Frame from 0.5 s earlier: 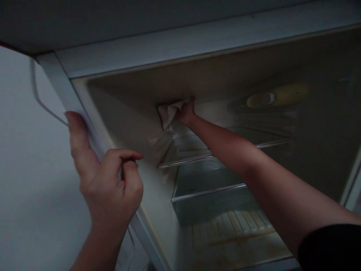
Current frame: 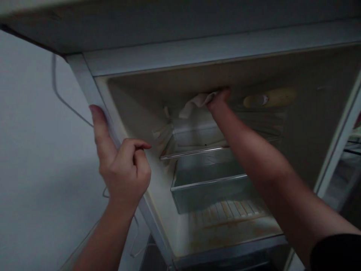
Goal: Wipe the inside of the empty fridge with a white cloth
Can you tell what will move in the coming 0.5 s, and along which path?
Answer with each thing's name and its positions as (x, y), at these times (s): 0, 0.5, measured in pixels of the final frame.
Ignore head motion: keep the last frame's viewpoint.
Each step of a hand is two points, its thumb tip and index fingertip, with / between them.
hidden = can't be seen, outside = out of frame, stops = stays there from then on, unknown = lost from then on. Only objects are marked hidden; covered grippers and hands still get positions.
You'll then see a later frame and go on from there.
white cloth: (205, 101) (254, 92)

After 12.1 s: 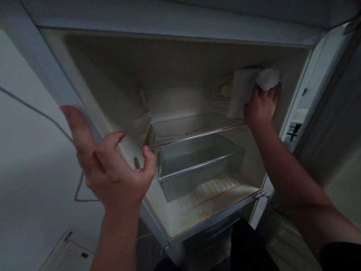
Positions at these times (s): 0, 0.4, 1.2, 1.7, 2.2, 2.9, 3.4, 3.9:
white cloth: (251, 86) (241, 89) hidden hidden (222, 107) (214, 109) (204, 114) (191, 120)
left hand: (153, 153)/(134, 131) (152, 155)/(135, 129) (148, 153)/(133, 130) (147, 153)/(135, 132) (149, 153)/(133, 132) (145, 159)/(134, 139) (142, 158)/(132, 136) (139, 161)/(132, 139)
right hand: (250, 98)/(254, 84) (241, 102)/(239, 90) unknown

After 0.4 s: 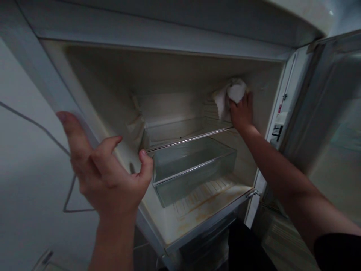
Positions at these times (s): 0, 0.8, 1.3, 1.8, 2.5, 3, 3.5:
white cloth: (230, 95) hidden hidden (214, 111) (207, 114) (197, 118) (185, 124)
left hand: (149, 159)/(133, 134) (145, 157)/(131, 135) (144, 157)/(132, 137) (146, 157)/(131, 137) (141, 163)/(131, 144) (138, 163)/(130, 141) (135, 166)/(130, 144)

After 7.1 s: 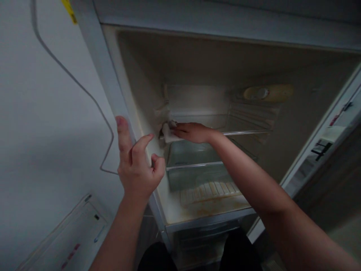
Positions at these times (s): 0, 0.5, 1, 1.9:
white cloth: (169, 132) (194, 124) (213, 118) (207, 167)
left hand: (155, 158)/(157, 135) (154, 157)/(157, 132) (155, 157)/(157, 133) (208, 177)/(199, 148)

